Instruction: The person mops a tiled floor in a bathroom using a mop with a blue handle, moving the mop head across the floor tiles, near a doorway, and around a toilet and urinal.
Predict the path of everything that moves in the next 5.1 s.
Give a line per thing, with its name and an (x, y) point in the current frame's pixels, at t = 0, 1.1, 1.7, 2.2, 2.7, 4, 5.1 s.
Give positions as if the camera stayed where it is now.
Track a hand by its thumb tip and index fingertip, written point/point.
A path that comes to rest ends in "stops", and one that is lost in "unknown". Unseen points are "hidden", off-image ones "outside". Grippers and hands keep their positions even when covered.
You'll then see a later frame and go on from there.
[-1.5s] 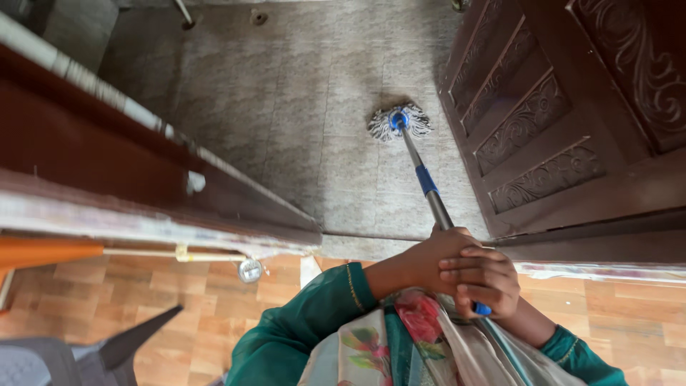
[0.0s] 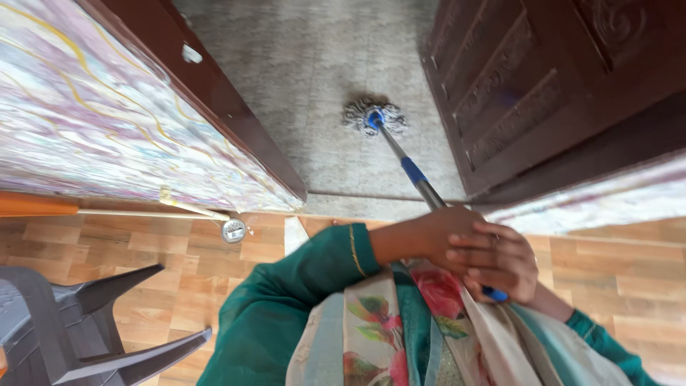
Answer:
string mop with blue and steel handle: (413, 170) (398, 63) (428, 148) (398, 59) (382, 47) (361, 50) (389, 112)
left hand: (478, 275)/(468, 258) (437, 141)/(435, 134) (516, 246)/(491, 237) (445, 151)/(434, 145) (401, 119)/(401, 114) (408, 142)/(405, 129) (429, 170)/(425, 155)
right hand: (462, 268)/(472, 269) (416, 113)/(413, 113) (502, 244)/(500, 235) (426, 122)/(427, 118) (384, 129)/(390, 115) (389, 111)/(387, 109) (411, 174)/(414, 168)

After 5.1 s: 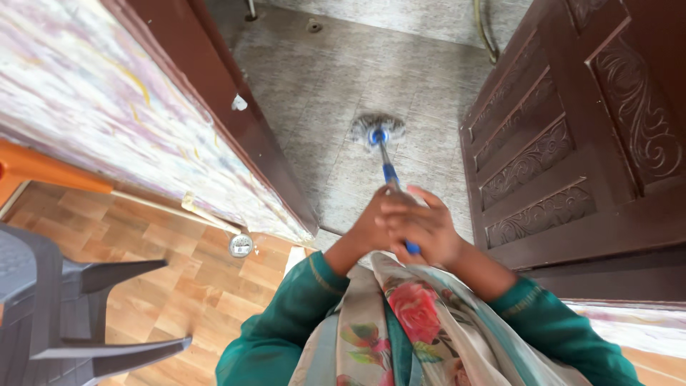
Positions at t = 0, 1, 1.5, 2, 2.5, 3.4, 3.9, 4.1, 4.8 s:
string mop with blue and steel handle: (390, 174) (372, 91) (377, 154) (382, 223) (351, 136) (368, 209) (377, 324) (381, 274) (426, 120)
left hand: (418, 236)/(418, 221) (392, 165)/(395, 148) (400, 225)/(400, 212) (444, 330)/(427, 315) (380, 229)/(382, 216) (399, 295)/(405, 287) outside outside (428, 195)/(437, 187)
right hand: (393, 240)/(397, 235) (369, 149)/(373, 135) (381, 231)/(379, 212) (425, 346)/(421, 336) (351, 201)/(345, 179) (376, 296)/(373, 283) outside outside/(375, 384) (415, 172)/(416, 164)

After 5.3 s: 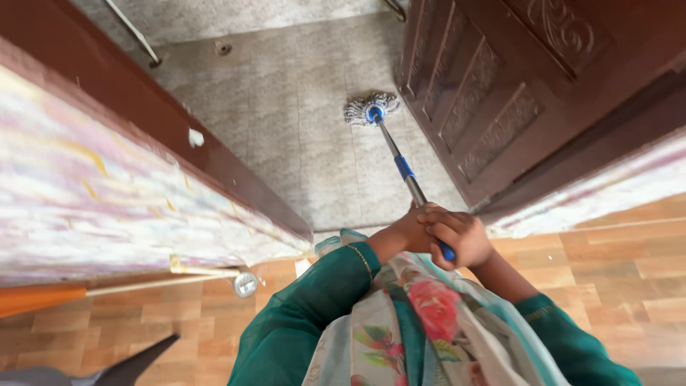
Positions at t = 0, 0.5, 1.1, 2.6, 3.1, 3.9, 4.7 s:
string mop with blue and steel handle: (403, 167) (471, 292) (409, 117) (420, 262) (392, 175) (358, 123) (385, 227)
left hand: (444, 246)/(448, 233) outside (463, 204)/(457, 195) (496, 353)/(472, 338) (457, 260)/(441, 258) (387, 194)/(385, 185) (458, 319)/(435, 305)
right hand: (435, 241)/(432, 230) outside (442, 178)/(446, 172) outside/(490, 379) (445, 272)/(444, 265) (375, 205)/(367, 183) (438, 343)/(434, 330)

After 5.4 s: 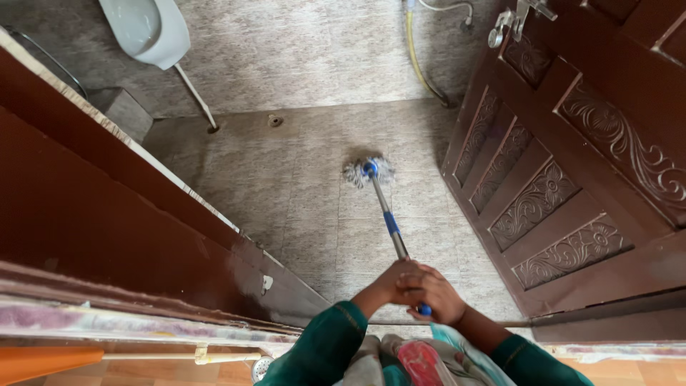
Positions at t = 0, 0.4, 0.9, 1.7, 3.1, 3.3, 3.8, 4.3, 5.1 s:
string mop with blue and steel handle: (391, 223) (394, 232) (449, 337) (391, 250) outside (453, 360) (359, 223) (364, 230) (464, 331)
left hand: (426, 302)/(426, 284) (423, 308)/(422, 302) outside/(504, 376) (452, 319)/(440, 308) outside outside (406, 283)/(393, 255) (407, 282)/(399, 258) outside
right hand: (406, 312)/(406, 297) (423, 328)/(411, 313) outside (431, 333)/(434, 323) outside outside (394, 293)/(383, 269) (405, 304)/(394, 282) outside

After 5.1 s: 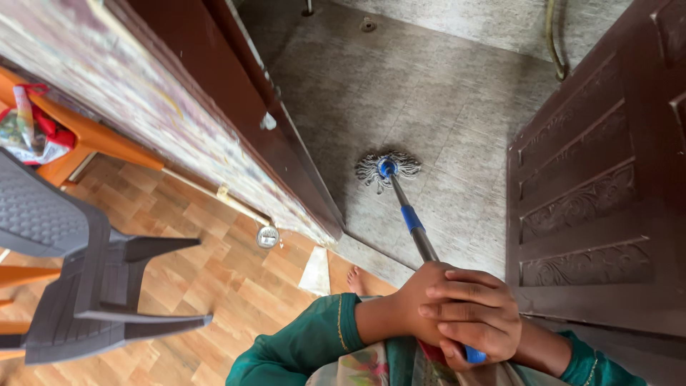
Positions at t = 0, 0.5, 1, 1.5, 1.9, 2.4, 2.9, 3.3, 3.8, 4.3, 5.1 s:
string mop with blue and steel handle: (412, 218) (384, 121) (387, 154) (420, 238) (402, 179) (372, 124) (383, 193) (405, 273) (371, 178) (348, 133) (385, 246)
left hand: (470, 330)/(469, 317) (417, 195)/(423, 185) (416, 228)/(417, 216) (501, 348)/(485, 339) (465, 276)/(457, 272) (399, 196)/(403, 187) (441, 265)/(436, 257) (523, 373)/(501, 366) (446, 259)/(437, 255) (388, 199)/(389, 181) (466, 344)/(452, 330)
right hand: (444, 337)/(440, 325) (386, 179)/(387, 155) (395, 239)/(395, 209) (493, 368)/(486, 348) (444, 266)/(445, 256) (391, 194)/(392, 182) (423, 271)/(416, 249) outside/(511, 385) (433, 250)/(432, 249) (374, 207)/(375, 194) (438, 350)/(438, 351)

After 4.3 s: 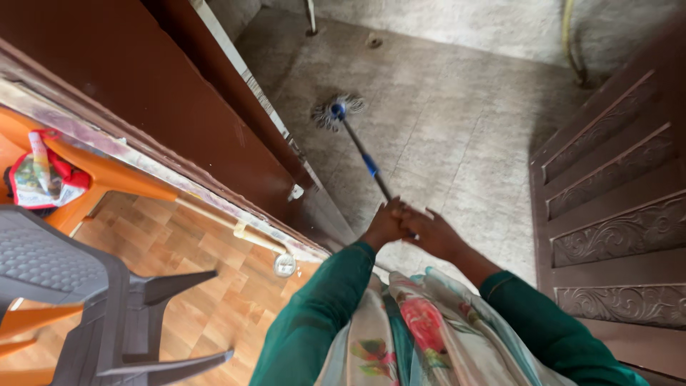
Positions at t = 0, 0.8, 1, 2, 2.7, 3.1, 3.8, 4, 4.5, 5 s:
string mop with blue and steel handle: (370, 164) (440, 318) (424, 291) (389, 218) outside (442, 242) (435, 227) (431, 317) outside (500, 230)
left hand: (414, 230)/(414, 211) outside outside/(493, 381) (452, 299)/(457, 282) outside (470, 360)/(467, 343) (445, 303)/(451, 292) outside outside (514, 337)/(516, 319)
right hand: (404, 244)/(403, 230) outside outside (430, 304)/(423, 284) outside (452, 345)/(454, 348) (429, 313)/(427, 306) outside outside (505, 328)/(505, 329)

